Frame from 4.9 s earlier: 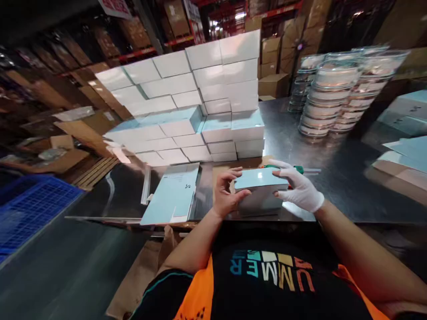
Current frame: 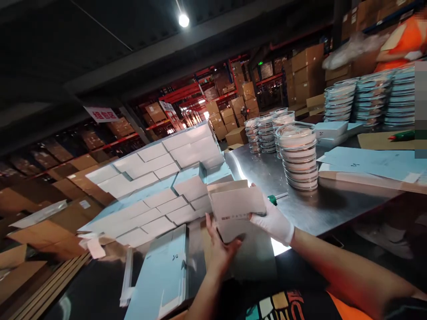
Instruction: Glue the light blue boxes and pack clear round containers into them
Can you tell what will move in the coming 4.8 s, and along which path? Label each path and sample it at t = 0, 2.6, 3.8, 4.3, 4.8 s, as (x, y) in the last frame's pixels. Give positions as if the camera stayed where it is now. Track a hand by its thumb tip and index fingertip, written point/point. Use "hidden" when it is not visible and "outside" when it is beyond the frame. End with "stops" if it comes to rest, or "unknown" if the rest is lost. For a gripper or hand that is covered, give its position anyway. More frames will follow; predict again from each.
light blue box: (236, 211) (238, 235) (237, 240) (203, 204) (244, 231)
green hot glue gun: (272, 200) (267, 216) (263, 214) stops
right hand: (243, 221)/(239, 192) (259, 193)/(261, 197) (254, 222)/(241, 189) (297, 131)/(295, 132) unknown

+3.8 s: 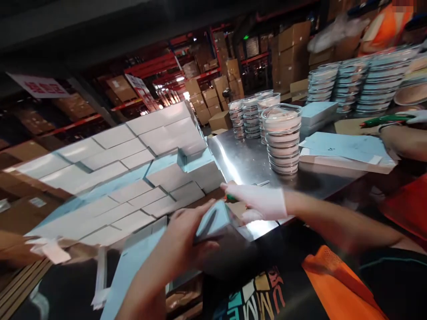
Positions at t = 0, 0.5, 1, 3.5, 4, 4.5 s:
light blue box: (220, 231) (183, 194) (228, 218) (218, 218) (218, 219) (217, 215)
green hot glue gun: (232, 197) (232, 197) (232, 197) hidden (247, 190) (246, 190)
left hand: (209, 237)/(204, 203) (184, 225)/(166, 212) (218, 230)/(202, 214) (211, 220)/(203, 212) (202, 220)/(198, 212) (202, 219)/(201, 209)
right hand: (238, 211)/(224, 177) (284, 113)/(282, 114) unknown

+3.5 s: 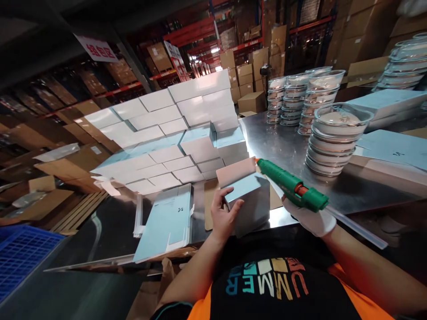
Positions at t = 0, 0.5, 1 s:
left hand: (241, 199)/(232, 189) (232, 197)/(226, 189) (232, 196)/(229, 186)

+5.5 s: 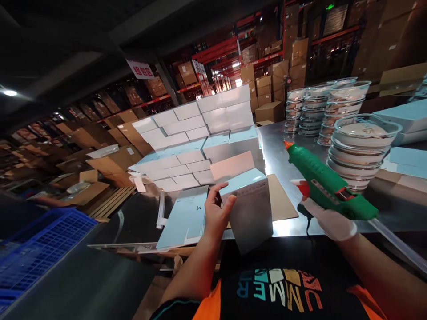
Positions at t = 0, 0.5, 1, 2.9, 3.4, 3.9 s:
light blue box: (248, 206) (255, 203) (257, 210) (242, 185) (253, 197) (267, 215)
green hot glue gun: (327, 184) (284, 196) (293, 193) (288, 191) stops
clear round container: (366, 132) (366, 132) (366, 132) (369, 110) (323, 156) (271, 208)
left hand: (233, 195)/(226, 185) (255, 203)/(245, 190) (236, 194)/(230, 185) (235, 208)/(219, 192) unknown
right hand: (297, 196)/(293, 187) (281, 202)/(282, 207) (295, 180)/(300, 191) (365, 123)/(371, 127) (281, 188)/(277, 177) (292, 226)/(279, 195)

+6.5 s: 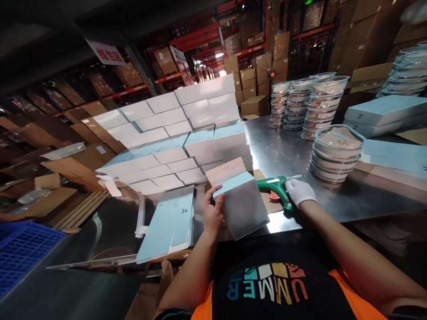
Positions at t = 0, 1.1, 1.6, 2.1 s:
light blue box: (240, 201) (244, 203) (251, 206) (251, 191)
left hand: (222, 192)/(221, 187) (238, 220)/(240, 202) (244, 223)/(255, 210) (229, 219)/(223, 196)

